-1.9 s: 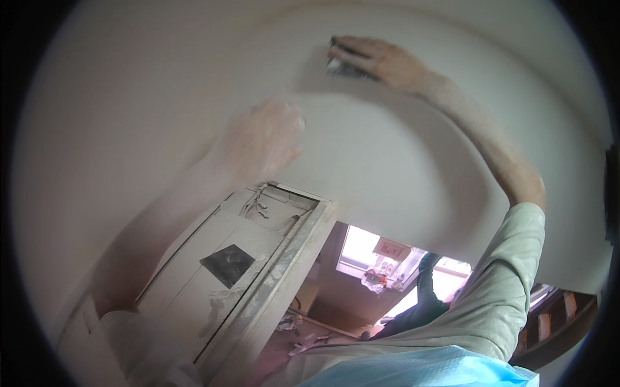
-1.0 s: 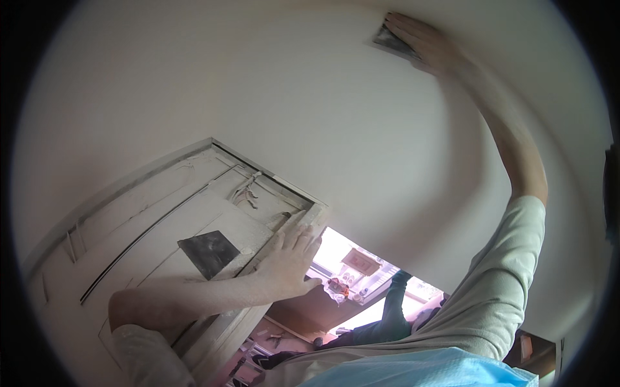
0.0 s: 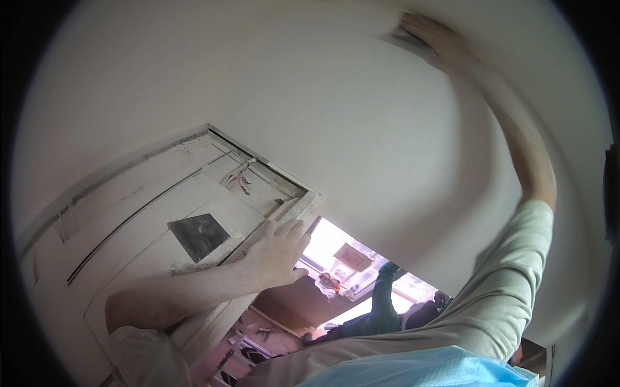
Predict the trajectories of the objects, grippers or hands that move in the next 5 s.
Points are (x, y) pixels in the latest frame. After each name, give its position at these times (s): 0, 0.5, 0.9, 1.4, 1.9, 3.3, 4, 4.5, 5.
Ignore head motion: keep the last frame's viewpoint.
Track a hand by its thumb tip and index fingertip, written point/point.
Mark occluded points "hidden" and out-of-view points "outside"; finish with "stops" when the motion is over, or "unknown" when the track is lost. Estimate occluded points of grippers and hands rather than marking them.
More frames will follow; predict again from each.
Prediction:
gray sandpaper sanding block: (412, 37) (418, 41) (422, 45) (426, 47) (355, 18) (440, 59) (458, 74) (474, 173) (479, 180)
left hand: (305, 272)/(306, 234) (310, 274)/(310, 239) (309, 274)/(310, 238) (304, 273)/(306, 237) (311, 274)/(312, 240) (305, 271)/(305, 236) (306, 271)/(308, 234) (420, 101)/(433, 61) (361, 36)/(352, 3)

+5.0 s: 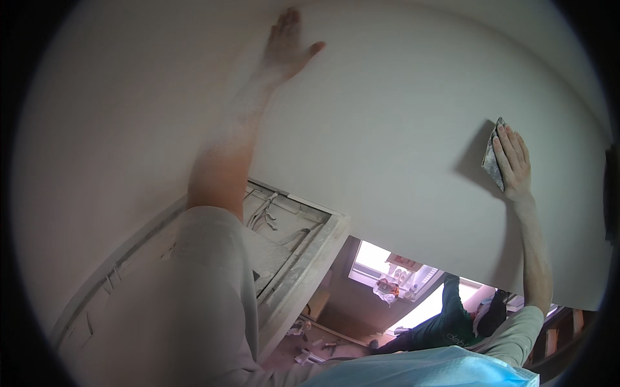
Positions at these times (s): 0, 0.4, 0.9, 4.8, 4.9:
gray sandpaper sanding block: (495, 155) (451, 134) (385, 97) (251, 53) (259, 50)
left hand: (321, 41)/(298, 11) (360, 104)/(350, 42) (355, 96)/(370, 73) (258, 65)/(257, 31) (265, 62)/(265, 28)
right hand: (495, 159)/(493, 136) (455, 145)/(444, 120) (375, 100)/(371, 83) unknown

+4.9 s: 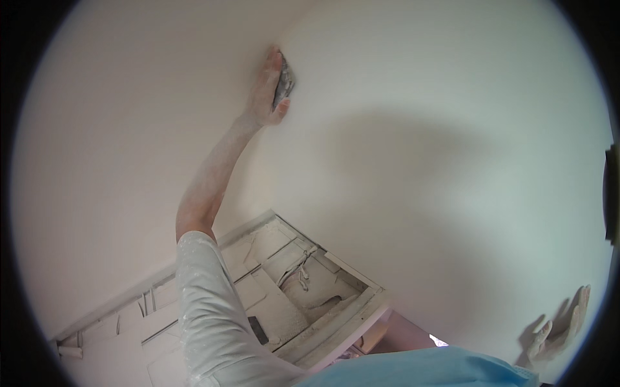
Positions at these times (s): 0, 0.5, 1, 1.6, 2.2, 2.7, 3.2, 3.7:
gray sandpaper sanding block: (283, 80) (416, 28) (292, 59) (300, 59) (273, 86) (318, 44) (293, 63) (358, 37)
left hand: (295, 94)/(283, 51) (388, 64)/(415, 4) (307, 73)/(306, 23) (309, 78)/(304, 25) (287, 96)/(274, 54) (323, 63)/(326, 13) (305, 77)/(294, 29) (366, 56)/outside

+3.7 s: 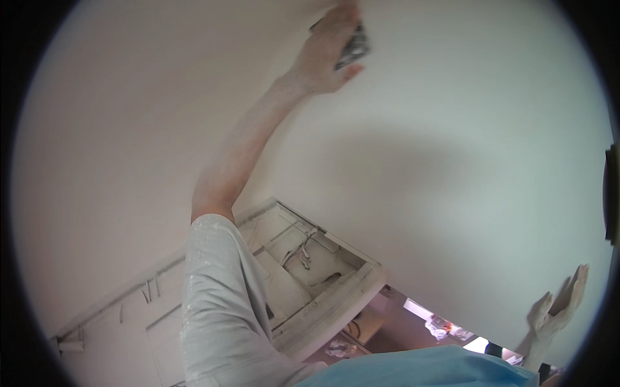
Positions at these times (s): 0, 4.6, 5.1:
gray sandpaper sanding block: (350, 45) (317, 49) (458, 25)
right hand: (556, 292)/(580, 277) (338, 53)/(301, 32) (481, 44)/outside

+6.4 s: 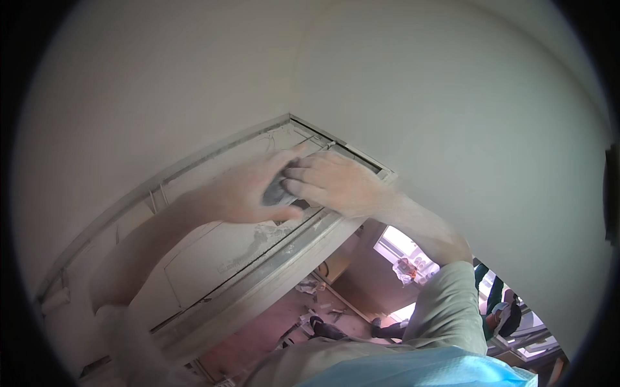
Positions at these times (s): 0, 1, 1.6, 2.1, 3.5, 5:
gray sandpaper sanding block: (281, 188) (344, 21) (335, 26) (328, 30) (306, 62) (333, 28)
left hand: (295, 212)/(301, 146) (342, 22)/(344, 4) (345, 15)/outside (328, 31)/(323, 14) (308, 70)/(303, 48) (337, 37)/(332, 10)
right hand: (311, 195)/(291, 183) (380, 194)/(373, 185) (378, 192)/(371, 183) (378, 192)/(371, 184) (376, 196)/(369, 187) (380, 197)/(371, 186)

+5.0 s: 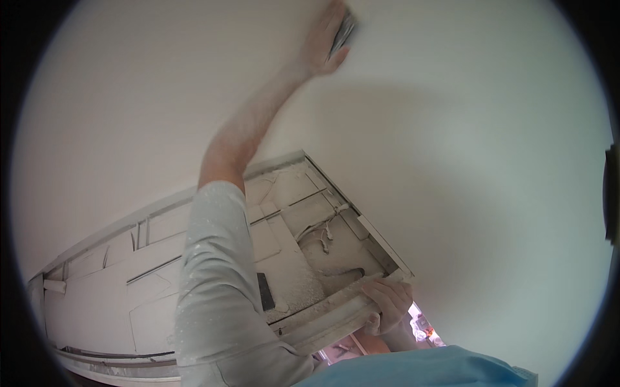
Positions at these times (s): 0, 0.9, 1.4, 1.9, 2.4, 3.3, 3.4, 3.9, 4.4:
gray sandpaper sanding block: (342, 34) (332, 40) (342, 34) (323, 52) (343, 45) (320, 80) (313, 92) (391, 4) (332, 42)
left hand: (349, 48)/(338, 5) (339, 54)/(329, 15) (353, 48)/(338, 8) (332, 64)/(320, 30) (356, 52)/(335, 25) (329, 86)/(314, 58) (321, 98)/(306, 73) (409, 25)/outside (340, 50)/(328, 16)

